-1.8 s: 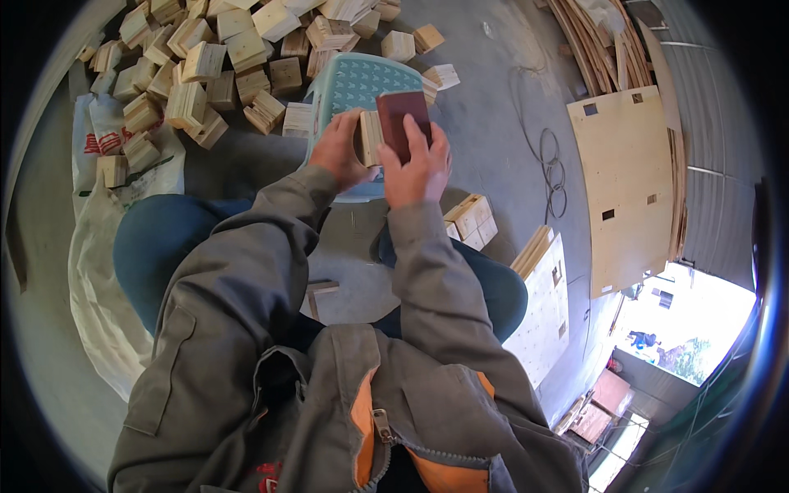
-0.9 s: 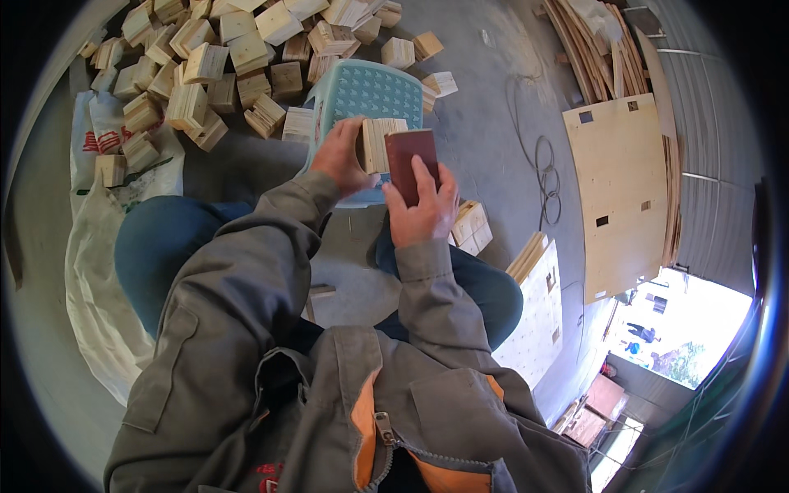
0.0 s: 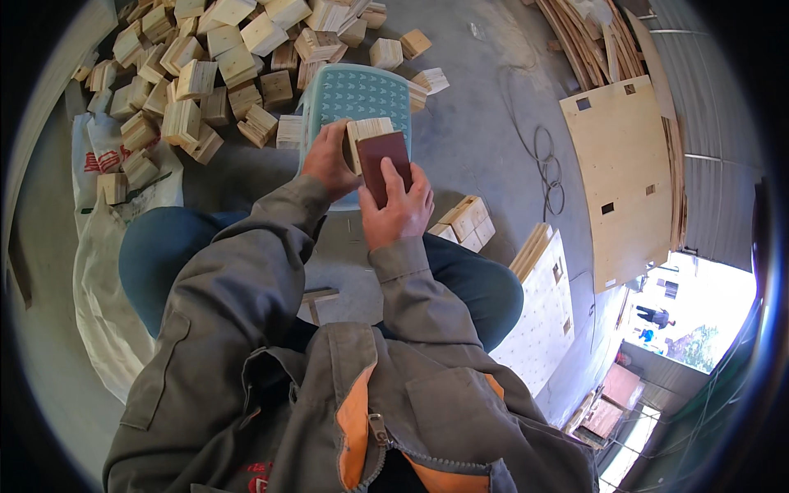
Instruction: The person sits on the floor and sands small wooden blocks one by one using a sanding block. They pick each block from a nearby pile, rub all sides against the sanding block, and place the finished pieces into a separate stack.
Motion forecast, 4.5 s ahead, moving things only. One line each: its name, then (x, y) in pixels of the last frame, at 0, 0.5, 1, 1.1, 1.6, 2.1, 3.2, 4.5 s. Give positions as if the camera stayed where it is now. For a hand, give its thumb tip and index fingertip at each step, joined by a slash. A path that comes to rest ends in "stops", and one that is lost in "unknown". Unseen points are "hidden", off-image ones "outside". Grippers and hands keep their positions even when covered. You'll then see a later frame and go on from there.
dark red sanding block: (385, 168) (385, 176) (400, 112) (396, 136) (384, 121) (385, 159) (391, 194) (400, 125)
right hand: (363, 190)/(383, 156) (365, 199)/(390, 165) (382, 135)/(404, 105) (376, 160)/(398, 126) (366, 146)/(386, 113) (367, 187)/(386, 150) (372, 220)/(392, 183) (383, 149)/(404, 117)

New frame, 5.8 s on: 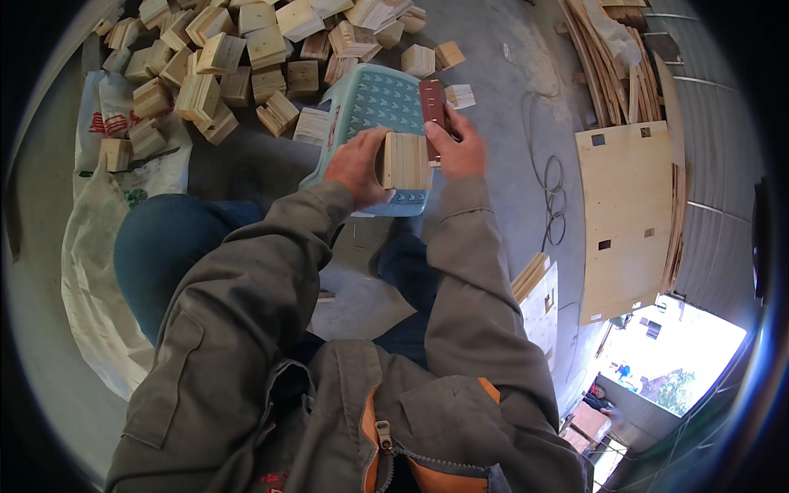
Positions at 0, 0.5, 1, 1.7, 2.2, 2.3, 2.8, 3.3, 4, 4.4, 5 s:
layered wooden block: (404, 161) (409, 161) (404, 161) (399, 146) (386, 159) (387, 153) (412, 146) (385, 161) (394, 161) stops
dark red sanding block: (434, 118) (436, 204) (434, 113) (416, 175) (413, 145) (410, 169) (409, 188) (413, 135) (425, 150) (427, 147) (422, 115)
right hand: (428, 127)/(443, 109) (410, 222)/(442, 195) (417, 133)/(442, 107) (394, 197)/(416, 166) (390, 171)/(414, 138) (386, 194)/(409, 160) (390, 214)/(408, 179) (391, 161)/(416, 128) (405, 172)/(430, 142) (405, 170)/(431, 139) (403, 139)/(425, 110)

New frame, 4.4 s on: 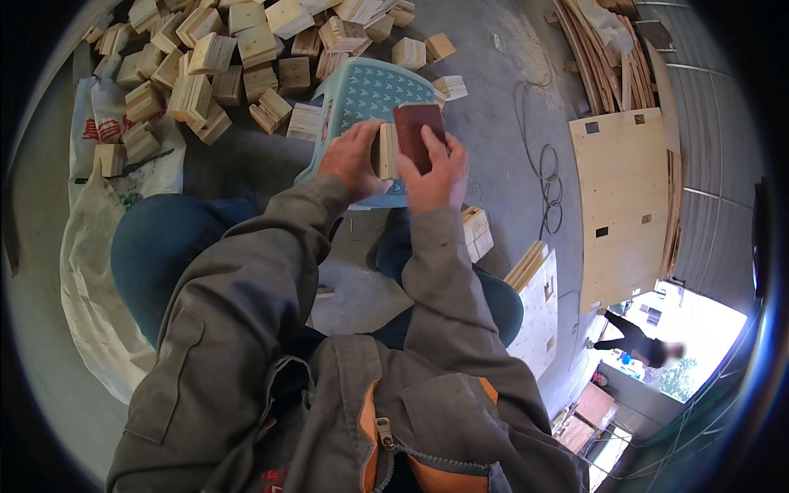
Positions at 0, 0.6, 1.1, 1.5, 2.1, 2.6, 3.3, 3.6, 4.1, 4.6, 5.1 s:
dark red sanding block: (420, 137) (414, 106) (407, 205) (426, 115) (513, 189) (507, 191) (510, 192) (501, 194) (408, 189) (417, 130) (413, 208)
left hand: (388, 180)/(384, 122) (388, 180)/(383, 123) (395, 178)/(383, 124) (386, 180)/(384, 123) (379, 181)/(377, 122) (370, 179)/(368, 119) (368, 206)/(393, 155) (382, 192)/(373, 119) (381, 188)/(377, 121) (390, 188)/(383, 129) (396, 187)/(387, 129)
right hand: (399, 161)/(424, 129) (395, 130)/(416, 100) (388, 229)/(412, 196) (410, 138)/(433, 109) (506, 197)/(522, 180) (495, 205)/(520, 189) (499, 205)/(524, 188) (486, 208)/(516, 188) (389, 218)/(419, 184) (398, 154)/(421, 124) (391, 232)/(418, 199)

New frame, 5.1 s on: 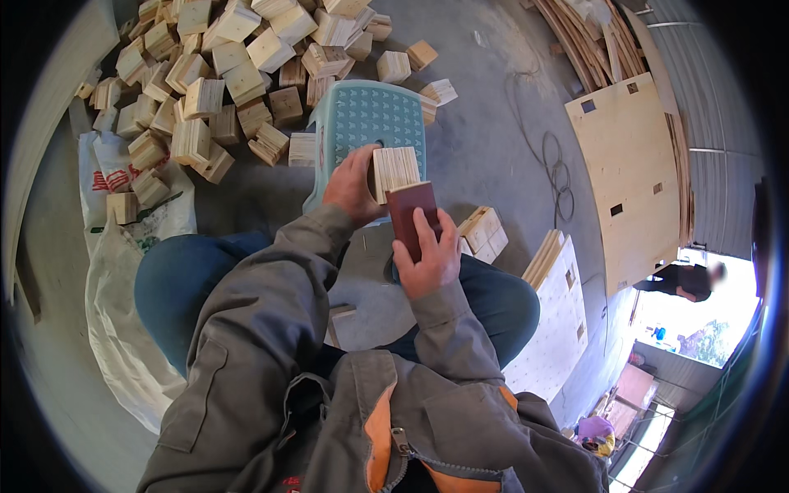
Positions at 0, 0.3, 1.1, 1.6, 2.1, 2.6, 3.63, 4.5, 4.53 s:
layered wooden block: (394, 171) (387, 169) (396, 168) (378, 174) (392, 167) (388, 171) (391, 171) stops
dark red sanding block: (414, 218) (407, 191) (410, 217) (394, 126) (414, 199) (417, 136) (428, 158) (424, 130) (426, 139)
right hand: (397, 244)/(417, 209) (392, 217)/(410, 181) (394, 244)/(413, 207) (382, 150)/(400, 117) (398, 223)/(416, 187) (403, 158)/(420, 127) (412, 184)/(430, 150) (412, 152)/(427, 124) (414, 159)/(430, 132)

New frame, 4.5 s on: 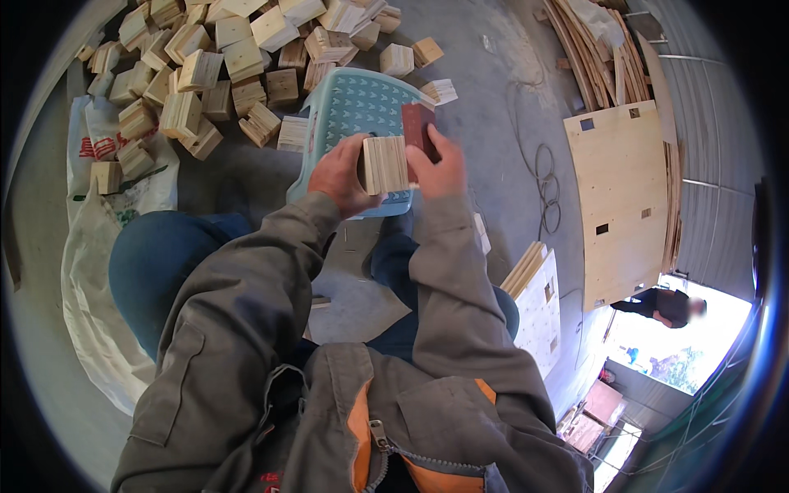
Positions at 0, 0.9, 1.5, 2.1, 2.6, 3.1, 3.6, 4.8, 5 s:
layered wooden block: (385, 165) (385, 166) (385, 160) (369, 166) (365, 170) (388, 165) (382, 152) (375, 154) (375, 152)
dark red sanding block: (420, 136) (414, 116) (408, 191) (395, 160) (391, 164) (467, 157) (456, 178) (418, 210) (393, 213)
left hand: (381, 192)/(369, 136) (383, 191)/(370, 137) (382, 190)/(369, 136) (383, 187)/(368, 135) (382, 186)/(367, 136) (380, 195)/(370, 138) (366, 175)/(372, 123) (371, 186)/(359, 131) (379, 184)/(355, 128)
right hand: (405, 155)/(425, 129) (406, 135)/(425, 110) (391, 215)/(412, 180) (377, 188)/(398, 151) (376, 189)/(390, 153) (456, 175)/(480, 146) (446, 199)/(473, 171) (395, 232)/(437, 202) (370, 239)/(406, 207)

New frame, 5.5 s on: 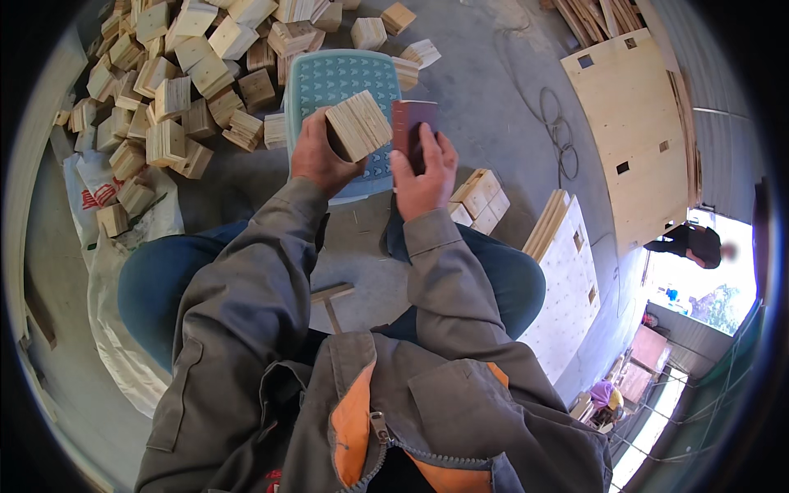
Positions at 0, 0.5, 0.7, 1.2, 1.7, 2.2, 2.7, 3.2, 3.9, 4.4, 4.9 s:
dark red sanding block: (415, 136) (399, 143) (429, 132) (411, 110) (396, 131) (417, 124) (421, 129) (430, 130) (422, 140) (410, 147) (388, 133)
right hand: (395, 158)/(426, 128) (380, 171)/(405, 135) (403, 160)/(432, 128) (398, 135)/(419, 102) (385, 156)/(401, 118) (400, 150)/(420, 116) (400, 155)/(424, 122) (406, 157)/(429, 122) (403, 165)/(428, 131) (384, 172)/(409, 137) (374, 167)/(389, 127)

